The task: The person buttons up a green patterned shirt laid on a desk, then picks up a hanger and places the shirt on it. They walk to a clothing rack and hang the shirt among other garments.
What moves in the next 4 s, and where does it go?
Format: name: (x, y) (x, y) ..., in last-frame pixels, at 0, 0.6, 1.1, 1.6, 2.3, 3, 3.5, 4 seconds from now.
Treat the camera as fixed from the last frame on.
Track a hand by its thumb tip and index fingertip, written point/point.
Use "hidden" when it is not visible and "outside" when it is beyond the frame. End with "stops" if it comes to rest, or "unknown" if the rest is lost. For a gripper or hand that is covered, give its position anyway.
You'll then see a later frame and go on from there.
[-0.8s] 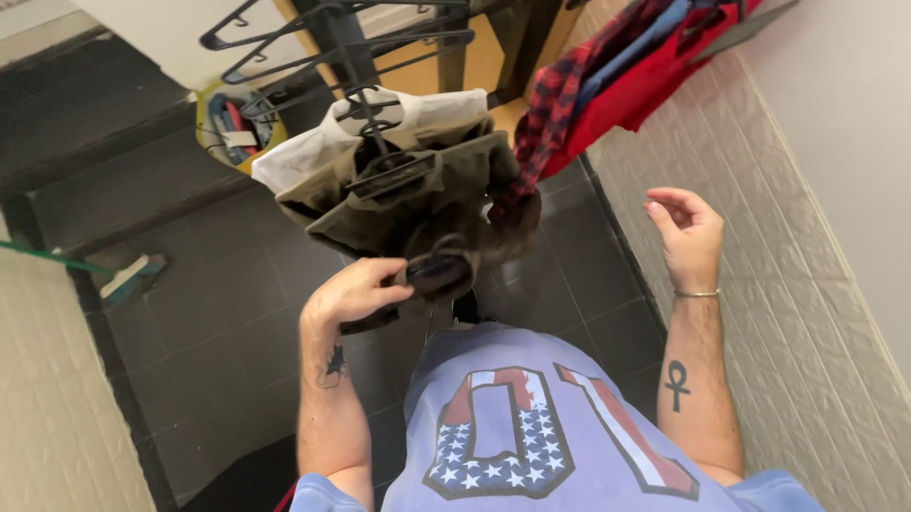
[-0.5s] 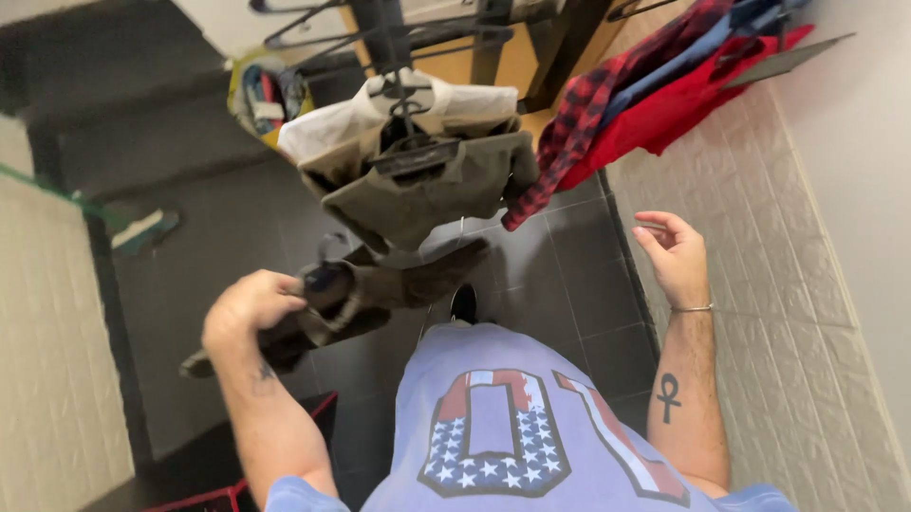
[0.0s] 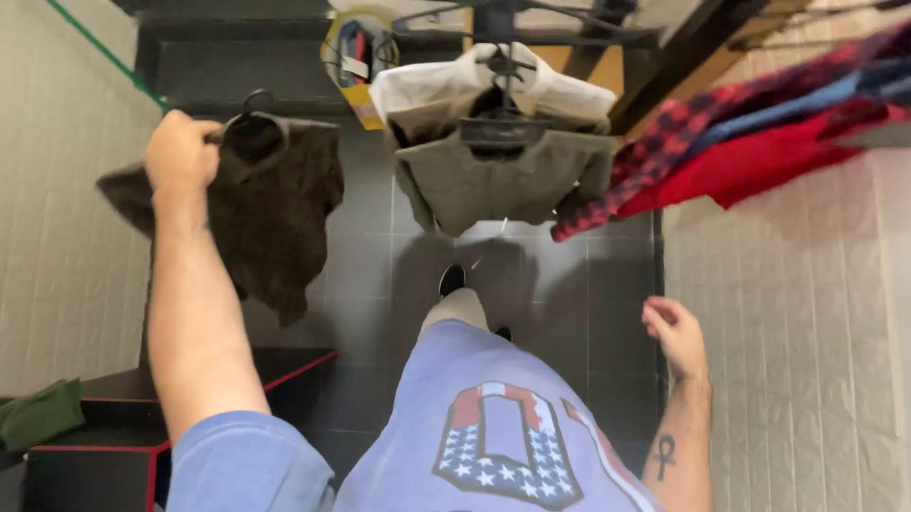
dark green patterned shirt on a black hanger: (263, 199) (300, 71) (373, 41) (415, 47) (467, 11) (492, 39) (479, 33) (468, 67)
left hand: (205, 145)/(222, 140) (267, 53)/(279, 43) (347, 22)/(363, 20) (389, 13)/(406, 8) outside (458, 37)/(478, 24) (460, 27)/(465, 22) (393, 75)/(394, 60)
right hand: (646, 312)/(647, 302) (545, 281)/(552, 278) (541, 262)/(547, 261) (531, 290)/(535, 291) (498, 338)/(499, 340) (496, 334)/(495, 335) (488, 338)/(491, 341) (484, 340)/(489, 347)

